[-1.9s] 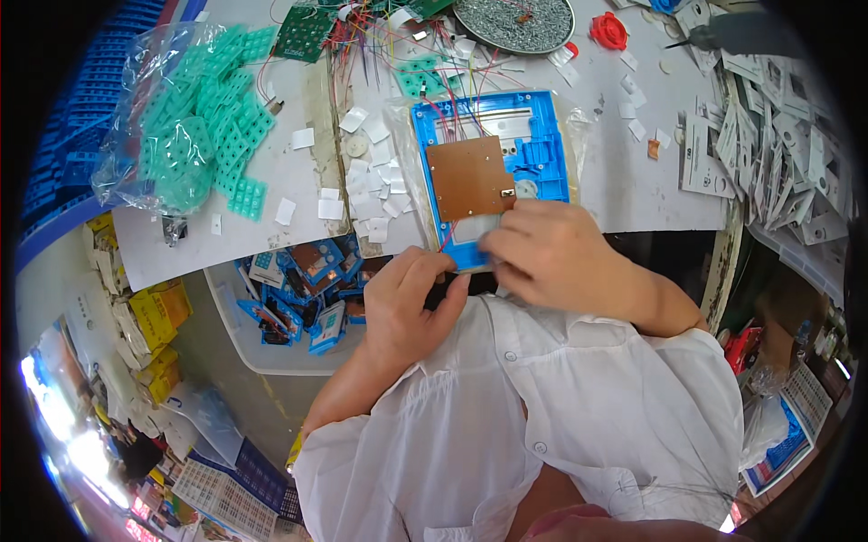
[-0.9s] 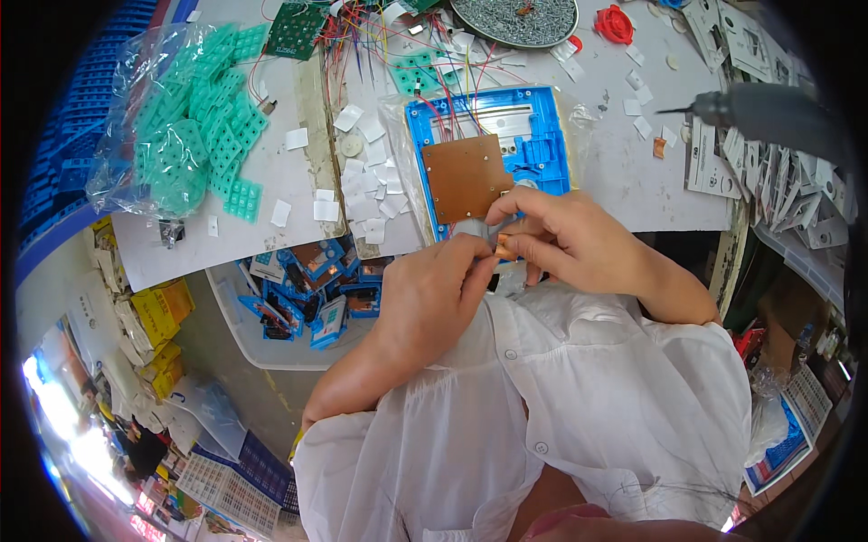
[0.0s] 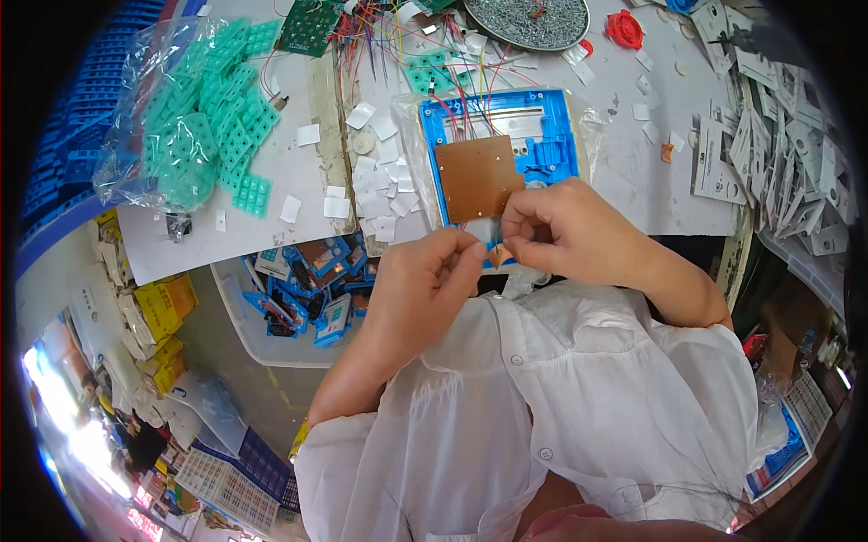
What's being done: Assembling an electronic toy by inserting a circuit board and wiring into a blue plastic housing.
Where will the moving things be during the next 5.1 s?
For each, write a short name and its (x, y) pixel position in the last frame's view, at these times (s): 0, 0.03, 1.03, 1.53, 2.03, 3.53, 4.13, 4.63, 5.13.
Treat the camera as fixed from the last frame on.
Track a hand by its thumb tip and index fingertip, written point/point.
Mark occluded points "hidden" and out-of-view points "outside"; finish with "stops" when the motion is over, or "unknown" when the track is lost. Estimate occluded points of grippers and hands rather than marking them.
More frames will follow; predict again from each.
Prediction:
left hand: (477, 253)/(473, 261) (475, 256)/(471, 264) (477, 274)/(480, 268) (470, 268)/(475, 264) (472, 272)/(474, 265) (508, 252)/(497, 249) (500, 253)/(489, 258) (500, 249)/(488, 261) (495, 263)/(493, 260)
right hand: (518, 251)/(518, 241) (518, 249)/(518, 241) (510, 247)/(514, 244) (509, 245)/(514, 243) (510, 251)/(513, 243) (520, 253)/(520, 248) (519, 258)/(523, 248) (522, 266)/(522, 261) (521, 264)/(520, 263)

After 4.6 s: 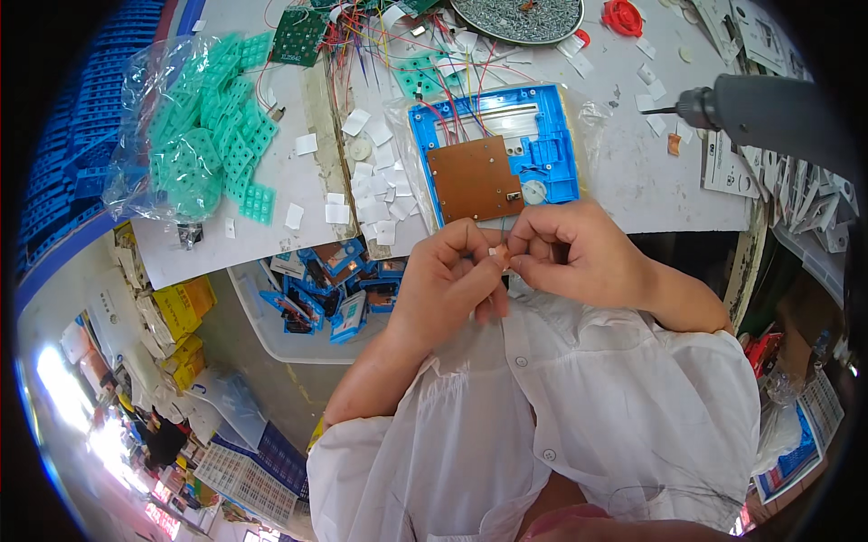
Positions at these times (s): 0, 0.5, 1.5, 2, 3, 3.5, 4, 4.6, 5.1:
small copper-coloured tape piece: (499, 253) (500, 253) (482, 242) (479, 240) (473, 235) (470, 230) (469, 228) (471, 225) hidden
left hand: (499, 251)/(486, 264) (494, 265)/(493, 263) (464, 256)/(477, 247) (462, 266)/(471, 255) (375, 274)/(369, 274) (439, 274)/(434, 265) (442, 263)/(450, 272) (462, 278)/(469, 239) (480, 268)/(492, 244)
right hand: (521, 268)/(521, 263) (520, 267)/(519, 265) (498, 255)/(504, 242) (500, 250)/(505, 245) (512, 291)/(486, 233) (520, 274)/(475, 228) (514, 279)/(484, 226) (547, 238)/(537, 224) (563, 249)/(560, 240)

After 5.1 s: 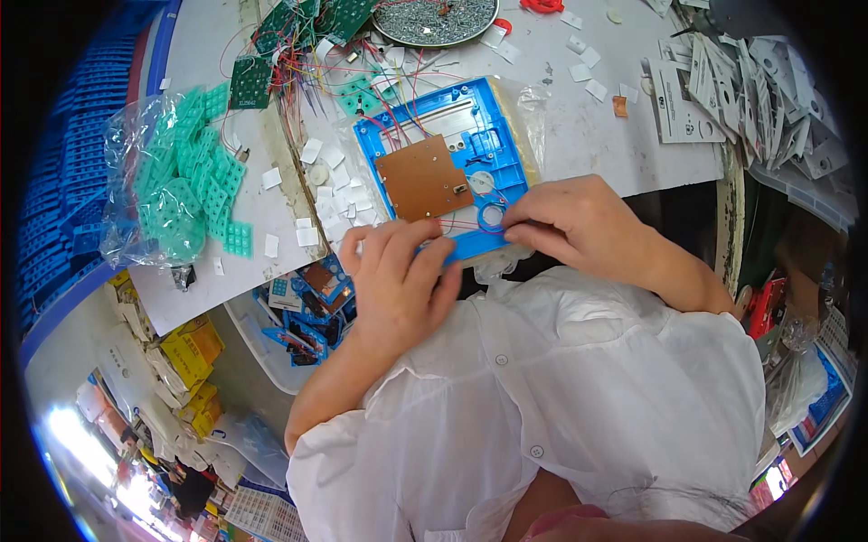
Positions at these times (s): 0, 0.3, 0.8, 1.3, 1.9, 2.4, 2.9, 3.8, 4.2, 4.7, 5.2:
blue plastic housing with brown circuit board: (445, 171) (444, 170) (442, 171) (444, 169) (444, 169) (446, 171) (448, 172) (445, 176) (450, 182) (455, 185) (457, 181)
left hand: (446, 266)/(450, 239) (479, 235)/(497, 204) (488, 247)/(498, 231) (490, 255)/(500, 238) (495, 273)/(513, 240) (492, 278)/(515, 244) (501, 277)/(516, 246) (445, 203)/(429, 137) (443, 217)/(439, 175) (408, 116)/(397, 114) (434, 140)/(432, 130)
right hand: (520, 231)/(515, 222) (520, 225)/(521, 213) (526, 243)/(538, 230) (523, 248)/(538, 239) (544, 229)/(537, 214) (537, 233)/(538, 218) (537, 219)/(529, 197) (448, 187)/(440, 179) (432, 95)/(424, 87) (474, 136)/(471, 128) (475, 153)/(481, 140)

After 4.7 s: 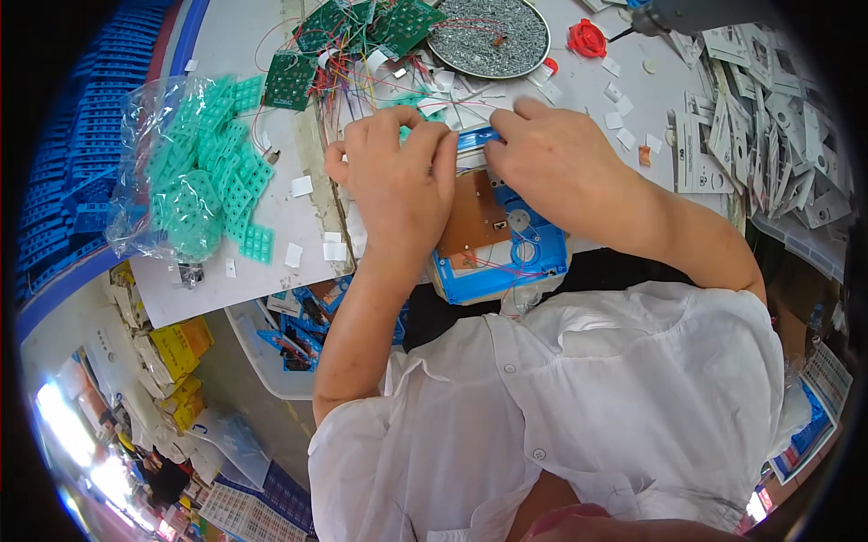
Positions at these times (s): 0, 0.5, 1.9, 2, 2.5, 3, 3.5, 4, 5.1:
left hand: (453, 144)/(443, 140) (476, 171)/(477, 162) (475, 170)/(477, 161) (477, 171)/(477, 161) (476, 168)/(479, 157) (484, 181)/(482, 174) (482, 194)/(485, 179) (474, 163)/(471, 152) (467, 165)/(457, 163)
right hand: (514, 172)/(512, 164) (514, 189)/(521, 178) (517, 193)/(518, 185) (518, 197)/(517, 186) (524, 212)/(514, 191) (533, 210)/(524, 188) (588, 201)/(579, 176) (543, 216)/(531, 193) (514, 208)/(503, 178)

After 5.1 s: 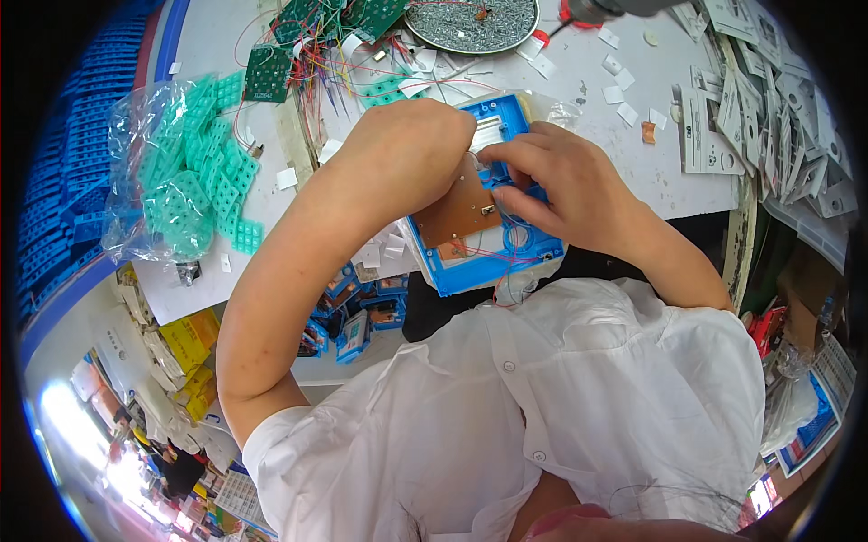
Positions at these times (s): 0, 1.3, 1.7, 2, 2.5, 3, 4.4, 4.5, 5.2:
small black connector with red wires: hidden (415, 99) (410, 123) (432, 149) (438, 157) hidden (408, 148) (410, 149) (415, 148)
left hand: (454, 147)/(444, 145) (433, 117)/(423, 119) (413, 137)/(400, 129) (435, 160)/(421, 152) (445, 168)/(432, 157) (458, 178)/(456, 157) (397, 166)/(395, 151) (397, 164)/(396, 149) (399, 161)/(401, 145)
right hand: (505, 191)/(491, 159) (521, 216)/(486, 169) (512, 183)/(482, 144) (482, 179)/(438, 133) (502, 116)/(455, 66) outside (516, 224)/(476, 216) (509, 229)/(474, 226) (461, 264)/(455, 190)

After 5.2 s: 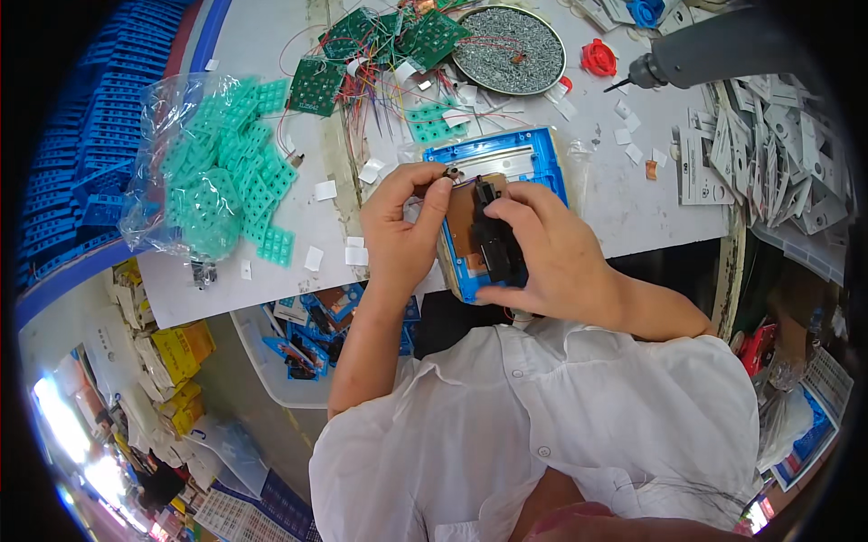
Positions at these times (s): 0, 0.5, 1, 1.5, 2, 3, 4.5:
grey electric screwdriver: (719, 50) (719, 50) (719, 50) (719, 50) (719, 50) (719, 50) (709, 68)
black plastic bracket: (491, 233) (507, 201) (505, 207) (500, 203) (494, 207) (487, 212) (504, 215)
small black connector with red wires: (453, 173) (463, 180) (478, 183) hidden hidden hidden (488, 200)
left hand: (440, 184)/(442, 169) (454, 192)/(454, 180) (464, 197)/(469, 184) (475, 208)/(473, 200) (473, 217)/(479, 203) (488, 200)/(483, 202) (536, 102)/(523, 89)
right hand: (493, 281)/(496, 212) (538, 227)/(511, 166) (542, 235)/(520, 187) (542, 243)/(514, 192) (542, 239)/(508, 207) (542, 234)/(502, 200) (718, 101)/(656, 8)

